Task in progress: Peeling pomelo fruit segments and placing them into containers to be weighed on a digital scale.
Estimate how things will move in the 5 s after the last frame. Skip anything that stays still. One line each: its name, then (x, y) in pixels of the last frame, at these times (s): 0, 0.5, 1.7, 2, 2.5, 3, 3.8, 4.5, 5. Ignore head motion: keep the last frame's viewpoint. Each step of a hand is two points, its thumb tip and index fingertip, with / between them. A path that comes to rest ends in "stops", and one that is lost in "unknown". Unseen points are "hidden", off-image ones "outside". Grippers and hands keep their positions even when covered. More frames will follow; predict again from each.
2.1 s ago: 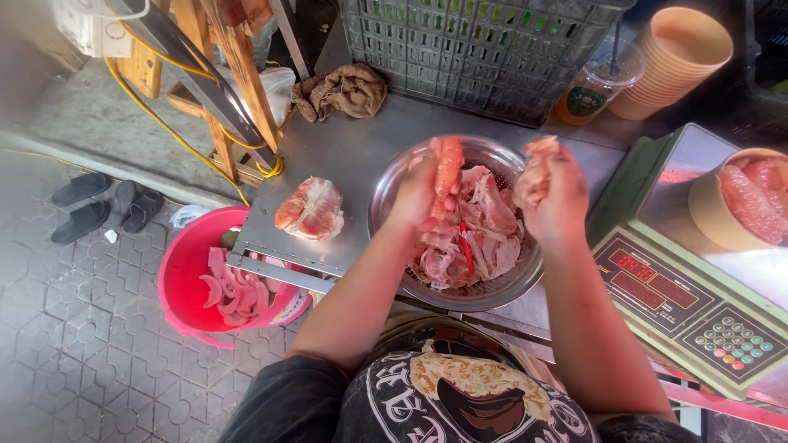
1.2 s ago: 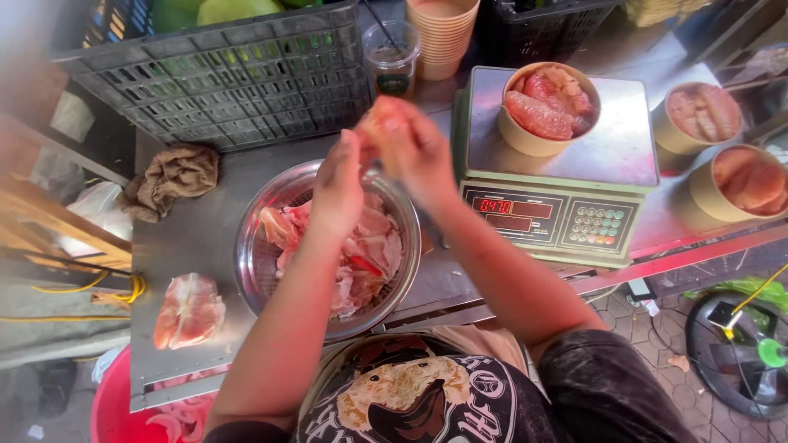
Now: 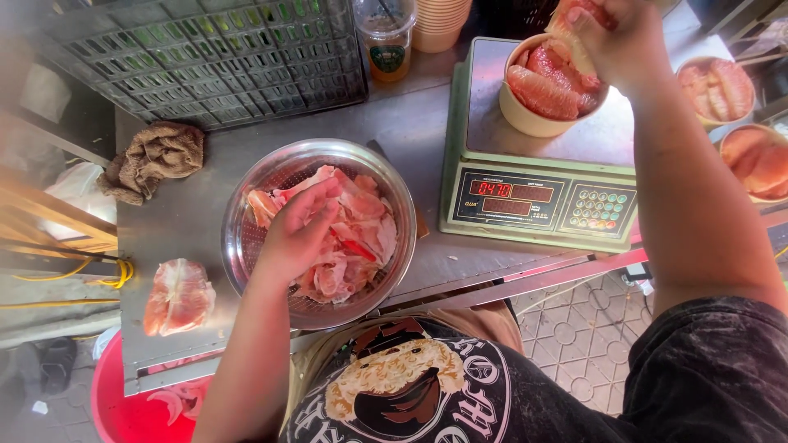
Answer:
long pink pomelo segment: (571, 27) (338, 179) (317, 212) (321, 213) (315, 219) (329, 219) (278, 261) (277, 273) (279, 275)
small pink pomelo piece: hidden hidden hidden hidden hidden (596, 56) outside hidden hidden
left hand: (333, 207)/(335, 183) (296, 189)/(325, 147) (270, 193)/(295, 173) (277, 193)/(302, 173) (267, 196)/(296, 181) (284, 195)/(314, 180) (240, 243)/(275, 225) (237, 259)/(266, 237) (246, 254)/(268, 242)
right hand: (574, 19)/(576, 9) (337, 185)/(335, 157) (564, 51)/(578, 40) (545, 54)/(565, 45) (537, 54)/(551, 45) outside/(599, 6) outside unknown

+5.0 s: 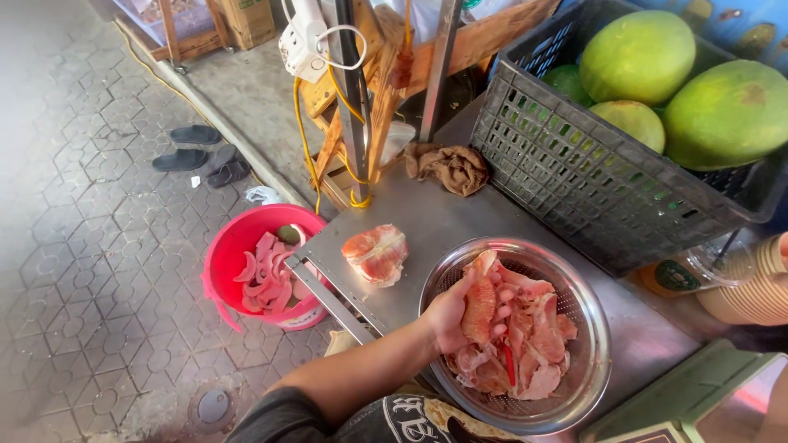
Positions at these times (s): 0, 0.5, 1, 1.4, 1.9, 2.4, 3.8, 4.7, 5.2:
brown paper bowl: hidden outside outside (567, 432) stops
long pink pomelo segment: (479, 308) (490, 297) (640, 311) (720, 338) outside outside outside stops
small pink pomelo piece: hidden hidden outside (574, 428) stops
left hand: (472, 269)/(497, 281) (480, 257)/(515, 272) (625, 257)/(678, 281) (705, 272)/(763, 307) outside outside (772, 272)/outside (782, 285)/outside (776, 282)/outside

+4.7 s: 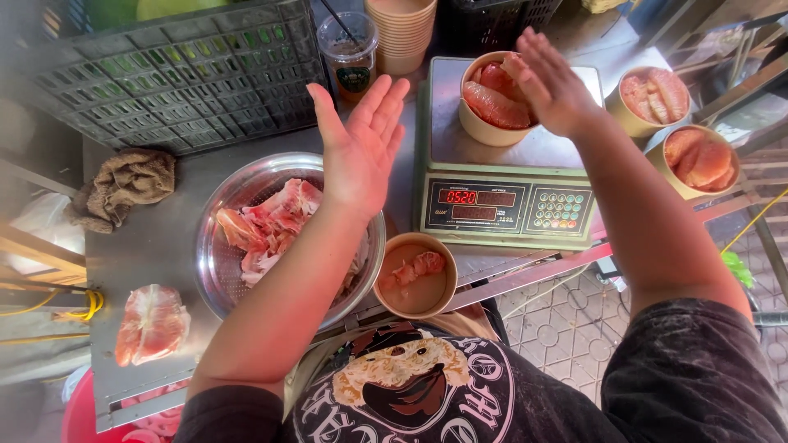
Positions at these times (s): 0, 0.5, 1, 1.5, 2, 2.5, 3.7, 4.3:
paper bowl filled with pomelo: (499, 101) (499, 101) (562, 95) (743, 53) (690, 66) hidden (689, 72) (689, 72)
brown paper bowl: (414, 276) (414, 276) (414, 276) (414, 276) (414, 276) (438, 259) (501, 119) (506, 117)
long pink pomelo segment: (533, 77) (533, 77) (553, 81) (759, 52) hidden hidden hidden hidden
small pink pomelo piece: (416, 267) (416, 267) (416, 267) (416, 267) (416, 267) (436, 256) (502, 116) (515, 115)
left hand: (310, 92)/(389, 75) (306, 95)/(389, 79) (348, 102)/(424, 101) (357, 130)/(418, 129) (357, 147)/(411, 138) (330, 211)/(359, 182) (476, 108)/(482, 61) (485, 101)/(478, 89)
right hand: (529, 72)/(528, 37) (568, 63)/(573, 35) (564, 110)/(544, 123) (739, 86)/(712, 88) (717, 83)/(697, 98) (476, 298)/(461, 275) (531, 168)/(527, 155) (531, 132)/(519, 99)

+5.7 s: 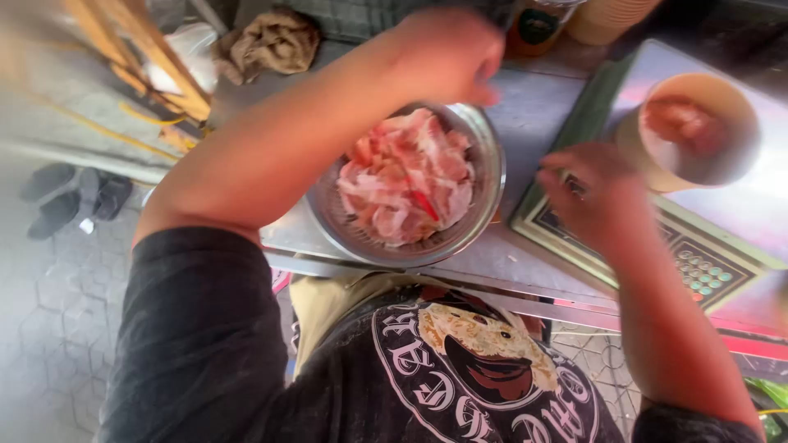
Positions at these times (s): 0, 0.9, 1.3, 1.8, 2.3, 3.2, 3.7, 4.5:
red-handled knife: (419, 197) (461, 192) (481, 195) (510, 202) (464, 211) (438, 218) (422, 223) (365, 187)
peeled pomelo half: (249, 183) (249, 183) (249, 183) (249, 183) (262, 199) (277, 154) (243, 131) (323, 149)
pomelo membrane scrap: hidden (406, 129) (418, 128) (382, 139) (382, 139) (382, 139) (382, 139) hidden
left hand: (486, 106)/(478, 80) (365, 160)/(362, 132) (398, 159)/(402, 147) (342, 188)/(309, 137) (241, 200)/(227, 203) (287, 161)/(259, 146) (217, 151)/(226, 123) (318, 180)/(284, 131)
right hand: (548, 174)/(553, 163) (461, 198)/(468, 182) (482, 210)/(489, 198) (502, 213)/(512, 185) (458, 229)/(463, 202) (455, 229)/(431, 221) (431, 244)/(427, 229) (405, 227)/(377, 190)

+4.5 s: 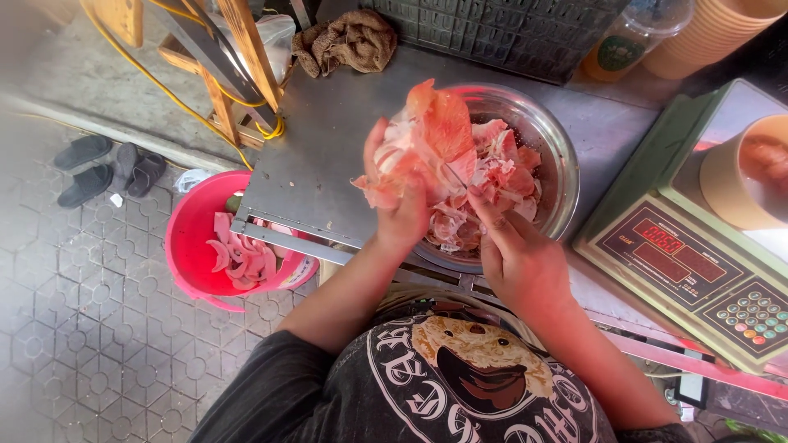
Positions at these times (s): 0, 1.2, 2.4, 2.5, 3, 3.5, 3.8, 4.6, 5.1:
red-handled knife: (465, 186) (464, 191) (524, 191) (536, 184) (535, 189) (506, 206) stops
peeled pomelo half: (419, 145) (415, 164) (419, 150) (426, 152) (434, 152) (434, 158) (439, 160) (436, 162) (422, 157)
pink pomelo segment: hidden hidden hidden hidden hidden hidden (482, 145) (499, 149) (545, 143)
left hand: (415, 175)/(380, 124) (413, 200)/(410, 171) (386, 167)/(410, 144) (388, 160)/(413, 137) (406, 154)/(424, 133) (414, 157)/(419, 142) (441, 173)/(431, 128) (423, 158)/(421, 132) (401, 152)/(423, 127)
right hand: (488, 231)/(473, 191) (478, 217)/(476, 173) (506, 184)/(518, 181) (517, 179)/(525, 178) (513, 182)/(517, 178) (505, 178)/(510, 146) (459, 155)/(503, 106) (521, 129)/(507, 114) (569, 107)/(547, 109)

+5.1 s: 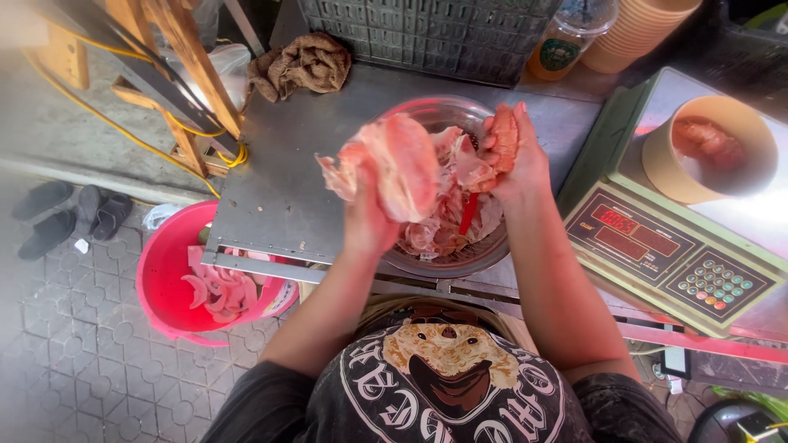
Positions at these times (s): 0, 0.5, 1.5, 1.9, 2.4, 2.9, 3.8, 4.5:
peeled pomelo half: (385, 166) (440, 224) stops
pink pomelo segment: (502, 141) (503, 140) (723, 130) (687, 148) (690, 160) (693, 171) stops
left hand: (364, 162)/(385, 137) (472, 183)/(464, 155) (429, 156)/(431, 161) (432, 157)/(433, 162) (433, 166)/(438, 162) (464, 174)/(459, 171) (393, 163)/(400, 159) (425, 234)/(429, 190)
right hand: (522, 105)/(502, 110) (525, 95)/(501, 101) (746, 74)/(717, 94) (676, 126)/(684, 135) (655, 142)/(652, 118) (485, 190)/(482, 178) (655, 159)/(655, 153) (464, 213)/(468, 204)

